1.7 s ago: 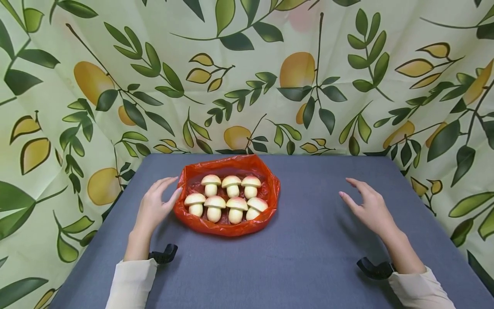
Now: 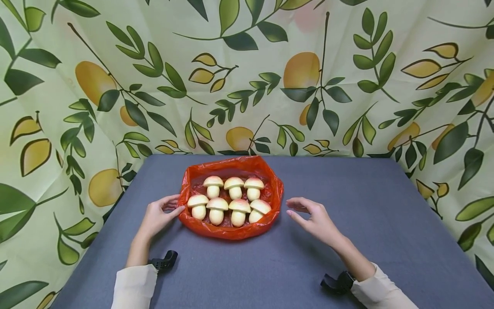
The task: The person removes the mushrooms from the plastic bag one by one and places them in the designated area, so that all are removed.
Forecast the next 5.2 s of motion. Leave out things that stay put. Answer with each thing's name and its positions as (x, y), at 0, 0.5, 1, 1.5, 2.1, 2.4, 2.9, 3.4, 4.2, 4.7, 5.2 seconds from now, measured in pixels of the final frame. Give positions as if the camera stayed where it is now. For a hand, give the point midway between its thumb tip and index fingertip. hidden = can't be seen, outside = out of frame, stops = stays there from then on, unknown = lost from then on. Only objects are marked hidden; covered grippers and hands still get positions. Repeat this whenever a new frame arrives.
cream toy mushroom with reddish cap: (259, 209) (259, 209) (259, 209) (258, 209) (258, 210) (259, 210) (260, 205) (261, 204) (272, 202) (279, 197) (288, 193)
right hand: (290, 211) (277, 211) (264, 209) (259, 204) (260, 206) (260, 208) (263, 202) (264, 200) (273, 197) (282, 192) (291, 188)

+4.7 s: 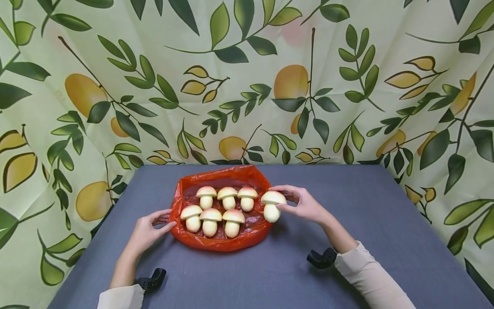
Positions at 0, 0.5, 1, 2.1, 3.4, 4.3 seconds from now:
cream toy mushroom with reddish cap: (272, 205) (281, 201) (286, 200) (292, 198) (290, 195) (287, 195)
right hand: (275, 200) (284, 196) (289, 195) (294, 192) stops

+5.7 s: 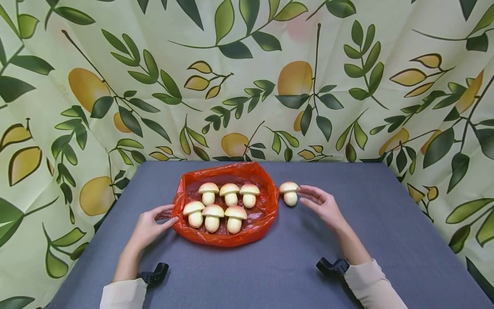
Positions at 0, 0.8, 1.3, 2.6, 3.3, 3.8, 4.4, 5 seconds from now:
right hand: (304, 195) (278, 207) (264, 209) (239, 209) (236, 215) (237, 214) (237, 211) (237, 208)

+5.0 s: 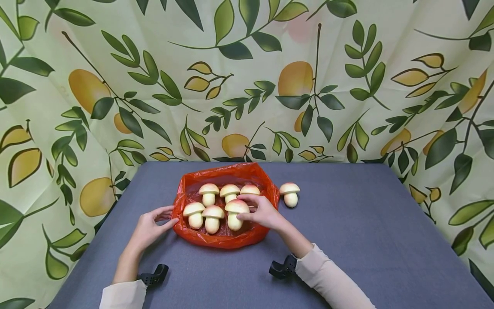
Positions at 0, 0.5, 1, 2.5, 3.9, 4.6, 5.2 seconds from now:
cream toy mushroom with reddish cap: (235, 214) (240, 213) (248, 212) (277, 213) (304, 205) (310, 201) (311, 197)
right hand: (238, 209) (242, 208) (251, 207) (281, 208) (308, 200) (316, 195) (316, 191)

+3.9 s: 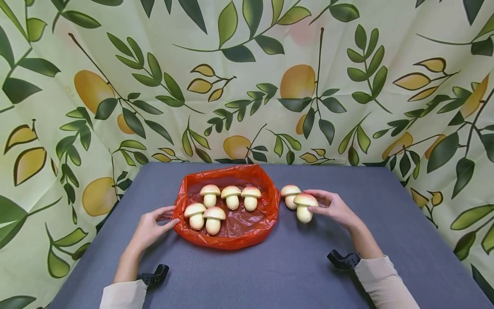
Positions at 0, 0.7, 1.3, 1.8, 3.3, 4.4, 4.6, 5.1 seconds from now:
cream toy mushroom with reddish cap: (305, 207) (312, 203) (313, 200) stops
right hand: (309, 202) (317, 197) (317, 194) (316, 191) (324, 188) (298, 209) (291, 212) (274, 217)

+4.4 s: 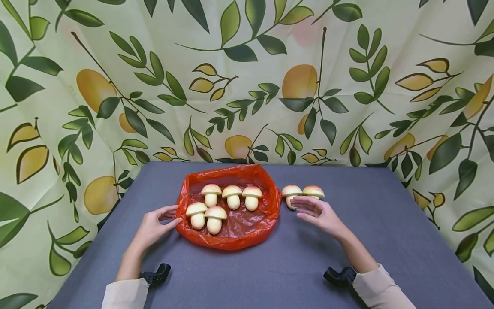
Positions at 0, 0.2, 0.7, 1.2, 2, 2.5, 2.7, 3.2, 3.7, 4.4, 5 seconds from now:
right hand: (299, 209) (292, 213) (275, 217) (260, 220) (238, 219) (228, 216) (226, 215) (219, 213) stops

